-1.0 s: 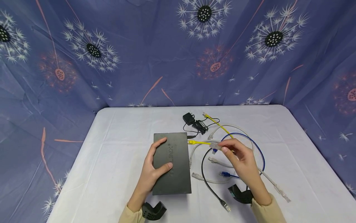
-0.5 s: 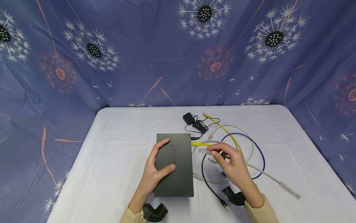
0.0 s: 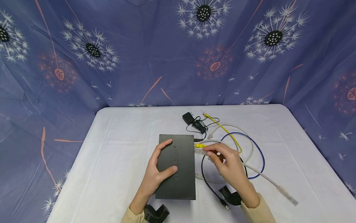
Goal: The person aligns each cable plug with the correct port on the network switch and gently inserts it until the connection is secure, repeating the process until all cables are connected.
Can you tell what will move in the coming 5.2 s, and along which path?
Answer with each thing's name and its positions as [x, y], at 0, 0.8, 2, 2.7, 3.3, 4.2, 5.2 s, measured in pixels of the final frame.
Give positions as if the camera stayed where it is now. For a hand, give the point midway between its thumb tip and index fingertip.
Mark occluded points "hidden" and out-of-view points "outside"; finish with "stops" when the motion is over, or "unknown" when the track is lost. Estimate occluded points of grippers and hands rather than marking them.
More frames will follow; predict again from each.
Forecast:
dark gray network switch: [176, 167] [175, 167] [178, 169] [178, 169] [176, 162] [171, 159] [171, 160]
short gray ethernet cable: [249, 167] [241, 170] [251, 165] [250, 163] [242, 149] [227, 145] [227, 145]
left hand: [178, 153] [176, 154] [179, 155] [181, 155] [177, 150] [170, 146] unknown
right hand: [209, 152] [205, 156] [206, 155] [206, 155] [207, 149] [221, 154] [227, 185]

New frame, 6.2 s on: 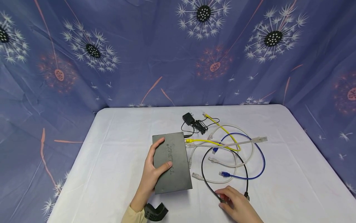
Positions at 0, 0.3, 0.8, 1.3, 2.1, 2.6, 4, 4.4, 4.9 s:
black ethernet cable: [221, 147] [221, 146] [223, 139] [224, 140] [216, 142] [216, 145] [238, 154] [241, 155] [244, 155]
right hand: [221, 200] [221, 197] [228, 176] [220, 168] [220, 160] [223, 159] [204, 152] [203, 153] [201, 155]

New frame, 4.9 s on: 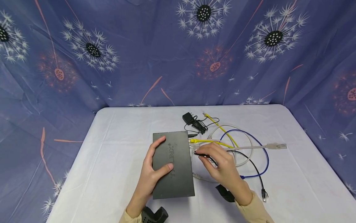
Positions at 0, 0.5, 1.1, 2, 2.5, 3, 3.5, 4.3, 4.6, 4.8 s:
dark gray network switch: [173, 164] [172, 166] [172, 167] [175, 167] [173, 164] [173, 165] [174, 166] [168, 159] [164, 156] [164, 157]
black ethernet cable: [244, 155] [244, 155] [243, 155] [243, 155] [242, 154] [242, 154] [242, 154] [237, 150] [230, 144] [230, 144]
left hand: [172, 151] [172, 151] [173, 152] [177, 153] [173, 150] [173, 151] [174, 151] [167, 146] [162, 144] [162, 143]
right hand: [201, 155] [199, 157] [200, 158] [201, 158] [200, 153] [203, 155] [204, 156] [207, 151] [215, 150] [222, 149]

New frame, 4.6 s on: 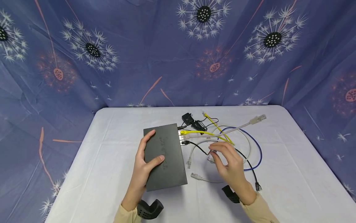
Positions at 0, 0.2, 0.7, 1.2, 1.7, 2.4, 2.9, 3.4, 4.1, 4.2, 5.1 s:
blue ethernet cable: [253, 138] [253, 138] [253, 138] [253, 138] [253, 138] [252, 138] [253, 139] [254, 139] [257, 138] [257, 138] [266, 139]
right hand: [214, 150] [221, 150] [238, 153] [243, 161] [241, 168] [240, 173] [240, 175] [240, 176] [246, 169] [248, 167] [264, 152]

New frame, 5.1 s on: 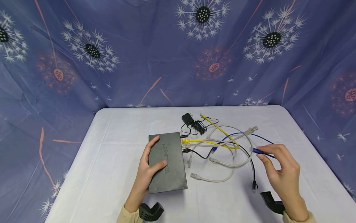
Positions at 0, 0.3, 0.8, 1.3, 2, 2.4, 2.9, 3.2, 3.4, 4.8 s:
blue ethernet cable: [261, 138] [264, 138] [261, 140] [260, 141] [265, 147] [260, 145] [257, 144] [248, 146] [243, 147] [240, 146]
right hand: [263, 152] [269, 147] [274, 143] [261, 145] [235, 149] [222, 151] [212, 155] [205, 158] [203, 159] [200, 162]

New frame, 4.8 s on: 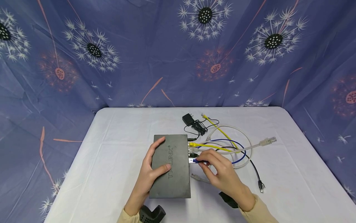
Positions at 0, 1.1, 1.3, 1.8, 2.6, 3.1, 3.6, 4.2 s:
dark gray network switch: [171, 166] [171, 168] [172, 168] [173, 168] [172, 166] [171, 164] [167, 162] [166, 161]
left hand: [170, 152] [172, 152] [173, 153] [174, 154] [172, 151] [170, 150] [167, 148] [165, 147]
right hand: [201, 163] [202, 166] [202, 166] [203, 166] [199, 163] [204, 161] [222, 158] [238, 158]

